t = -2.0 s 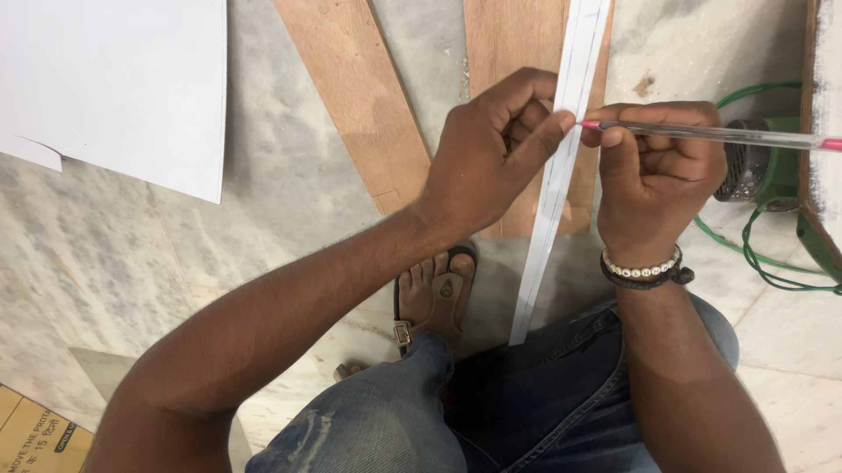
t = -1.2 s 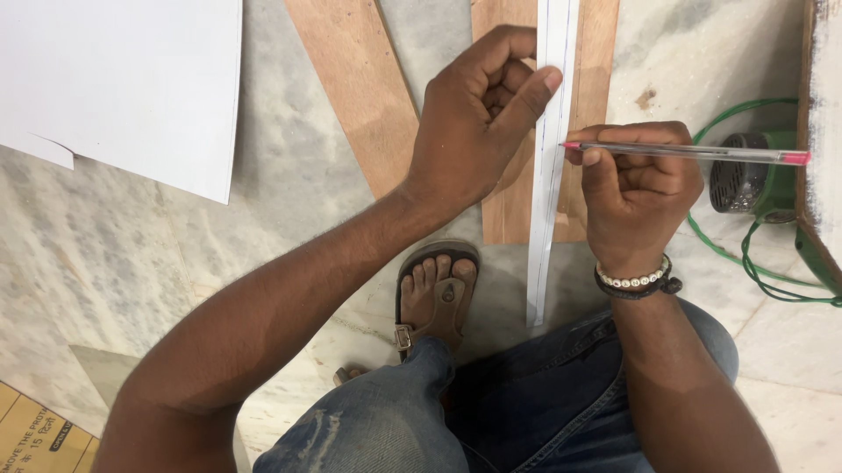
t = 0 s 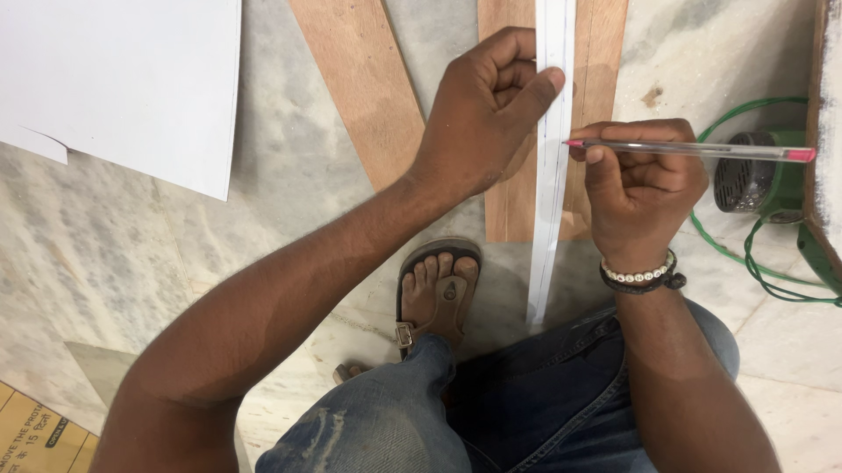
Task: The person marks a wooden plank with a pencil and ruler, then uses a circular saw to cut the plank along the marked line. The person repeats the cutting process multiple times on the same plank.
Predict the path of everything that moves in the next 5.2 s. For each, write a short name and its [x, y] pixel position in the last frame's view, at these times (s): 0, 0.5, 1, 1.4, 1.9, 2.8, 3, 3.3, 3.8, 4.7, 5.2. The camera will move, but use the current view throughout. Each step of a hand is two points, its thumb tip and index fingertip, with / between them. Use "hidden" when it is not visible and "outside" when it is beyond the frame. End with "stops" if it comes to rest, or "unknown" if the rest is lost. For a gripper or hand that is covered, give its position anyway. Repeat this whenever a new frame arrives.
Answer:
long white strip: [551, 158] [542, 163] [517, 166] [514, 137] [537, 102] [440, 128] stops
clear pen with pink ends: [689, 150] [675, 145] [692, 115] [687, 114] [710, 114] [651, 143] [657, 136] [656, 137] [647, 142] [648, 135] [648, 133]
left hand: [554, 75]/[560, 66] [528, 29]/[530, 25] [513, 162]/[511, 153] [527, 55]/outside outside [495, 142]/[470, 120] [493, 128]/[465, 128] [493, 126]/[467, 132] stops
right hand: [594, 136]/[616, 136] [583, 142]/[602, 141] [631, 115]/[630, 114] [627, 118]/[623, 118] [650, 119]/[649, 117] [601, 129]/[600, 118] [606, 128]/[611, 119] [605, 128]/[609, 125] [598, 130]/[603, 127] stops

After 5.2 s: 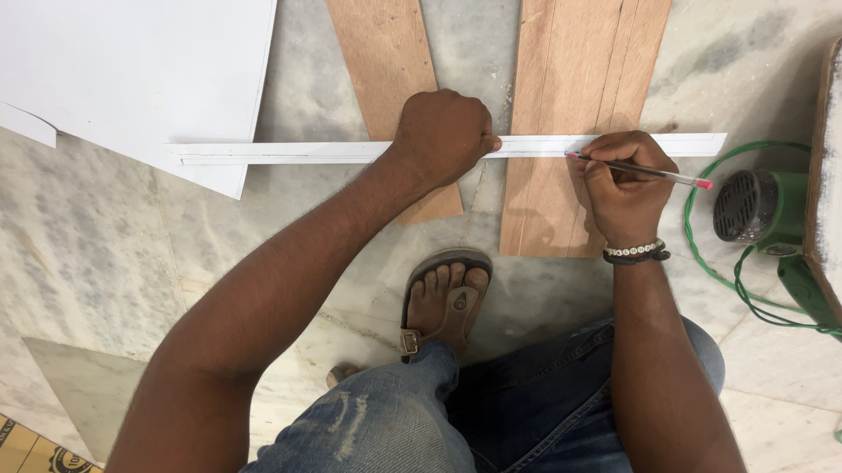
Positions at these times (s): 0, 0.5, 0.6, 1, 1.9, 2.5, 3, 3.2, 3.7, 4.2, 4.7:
long white strip: [450, 150] [450, 149] [448, 149] [448, 150] [450, 150] [463, 151] [488, 150] [488, 150] [487, 147] [448, 85] [573, 34]
clear pen with pink ends: [641, 169] [639, 168] [638, 166] [636, 164] [638, 163] [674, 164] [705, 161] [703, 164] [722, 172] [720, 163] [837, 187]
left hand: [500, 146]/[473, 149] [499, 149]/[472, 149] [498, 148]/[472, 150] [498, 147]/[472, 151] [498, 147]/[475, 150] [504, 148]/[480, 153] [403, 80]/[402, 75] [342, 103]/[335, 94] [345, 154]/[336, 150] [414, 149]/[418, 143] [573, 73]/[564, 52]
right hand: [594, 157]/[600, 157] [593, 152]/[601, 151] [593, 152]/[602, 149] [593, 148]/[602, 145] [593, 150]/[605, 147] [626, 156]/[628, 158] [650, 154]/[650, 166] [653, 157]/[650, 163] [669, 167]/[670, 169] [664, 158]/[682, 134] [723, 193]/[756, 149]

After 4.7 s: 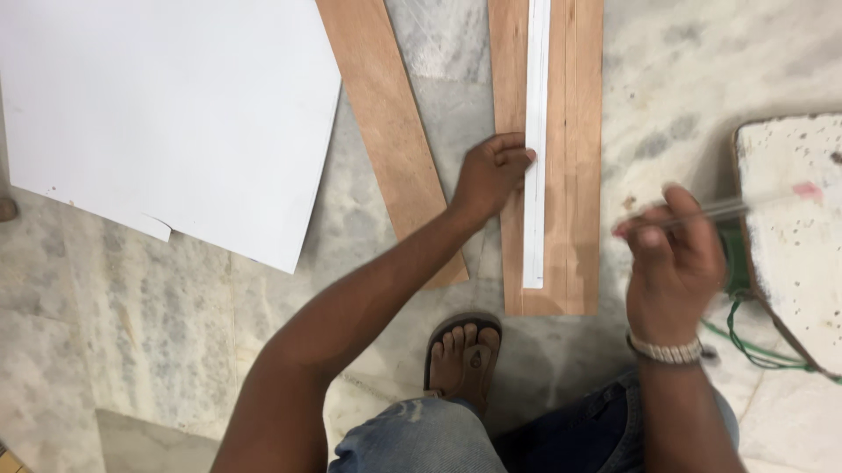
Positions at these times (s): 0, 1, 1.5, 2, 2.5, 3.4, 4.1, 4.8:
long white strip: [537, 131] [548, 140] [567, 141] [567, 136] [571, 126] [574, 136] [577, 122] [572, 128]
green circular saw with wooden base: [789, 250] [789, 250] [789, 250] [771, 225] [776, 197] [511, 194] [502, 207] [507, 212]
left hand: [538, 155]/[531, 143] [538, 256]/[537, 166] [537, 250]/[545, 171] [540, 243]/[557, 171] [552, 246]/[557, 172] [555, 247]/[554, 167] [553, 243]/[550, 165] [548, 250]/[548, 160]
right hand: [646, 221]/[663, 192] outside/[830, 399] outside/[824, 332] outside/[826, 278] outside [742, 313]/[692, 272] [752, 329]/[673, 279] [748, 325]/[670, 279]

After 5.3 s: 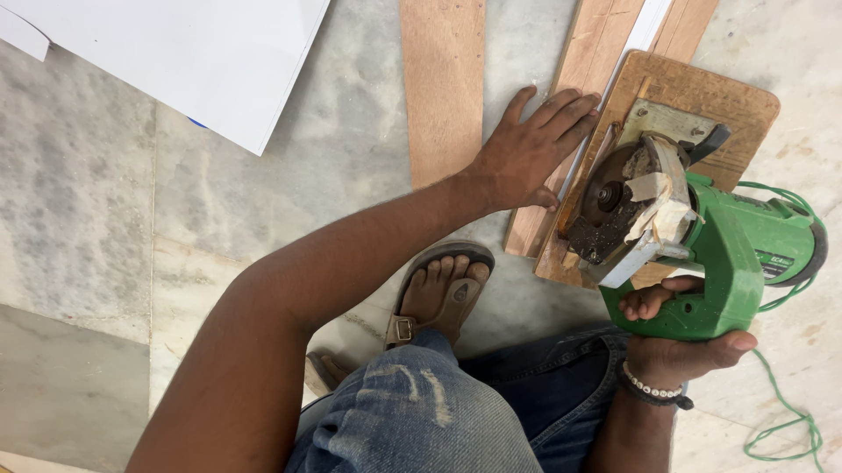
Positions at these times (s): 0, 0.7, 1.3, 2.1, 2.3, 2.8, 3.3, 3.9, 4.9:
long white strip: [616, 79] [628, 54] [630, 52] [607, 135] [610, 135] stops
green circular saw with wooden base: [682, 208] [684, 204] [685, 202] [689, 203] [695, 200] stops

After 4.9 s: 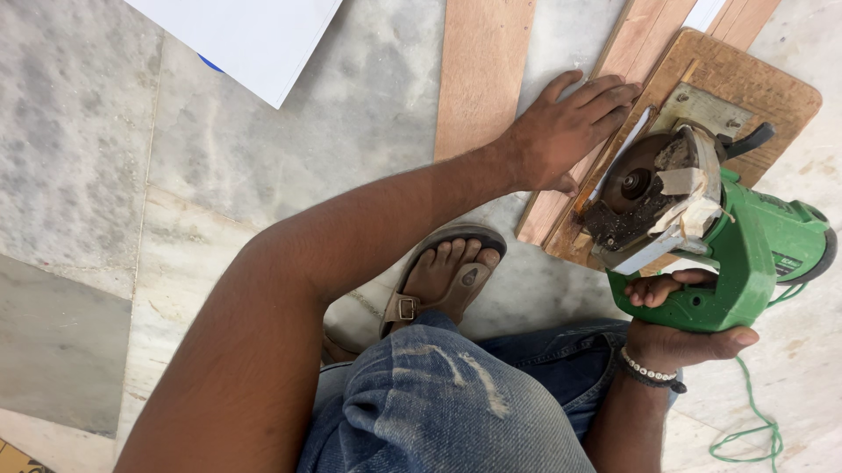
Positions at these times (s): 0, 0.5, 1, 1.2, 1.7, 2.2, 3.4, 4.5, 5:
long white strip: [641, 124] [643, 123] [641, 122] [641, 123] [641, 123] [641, 123] [655, 93] [642, 96] [627, 95]
green circular saw with wooden base: [707, 200] [709, 200] [707, 200] [707, 200] [707, 200] [709, 199] [733, 293] [715, 293] [726, 277]
left hand: [568, 194]/[623, 105] [569, 195]/[624, 105] [569, 194]/[624, 104] [570, 195]/[624, 105] [570, 194]/[625, 105] [570, 193]/[624, 105] [580, 199]/[648, 129] [577, 182]/[613, 167] [553, 265]/[589, 243]
right hand: [753, 355]/[678, 290] [755, 356]/[681, 290] [757, 355]/[680, 291] [756, 356]/[682, 290] [756, 354]/[680, 288] [755, 355]/[677, 283] [772, 398]/[751, 400] [747, 368]/[744, 348] [750, 359]/[738, 358]

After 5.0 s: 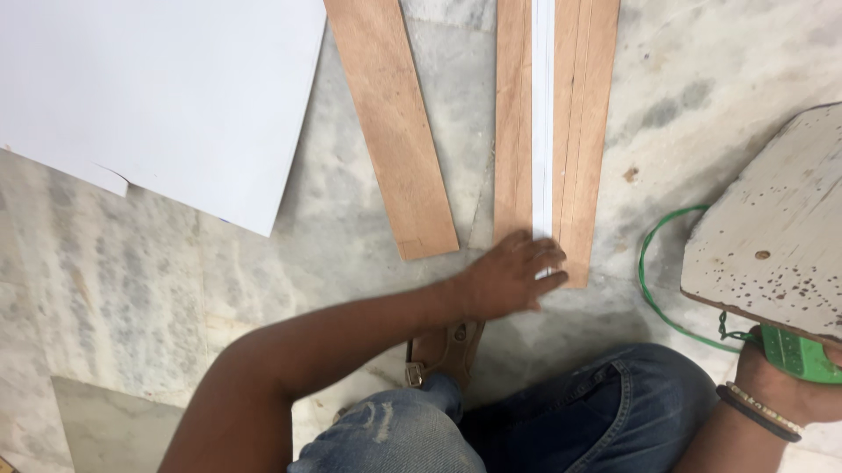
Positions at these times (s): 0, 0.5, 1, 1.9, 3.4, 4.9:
long white strip: [542, 131] [549, 106] [551, 148] [547, 150] [548, 161] [542, 189]
green circular saw with wooden base: [776, 256] [790, 250] [783, 249] [788, 245] [669, 128] [669, 112]
left hand: [543, 295]/[565, 265] [548, 179]/[540, 74] [542, 258]/[541, 179] [541, 172]/[537, 71] [550, 162]/[554, 69] [543, 159]/[547, 61]
right hand: outside/[835, 348] outside outside/[830, 293] outside [680, 210]/[693, 200] [677, 207]/[682, 200]

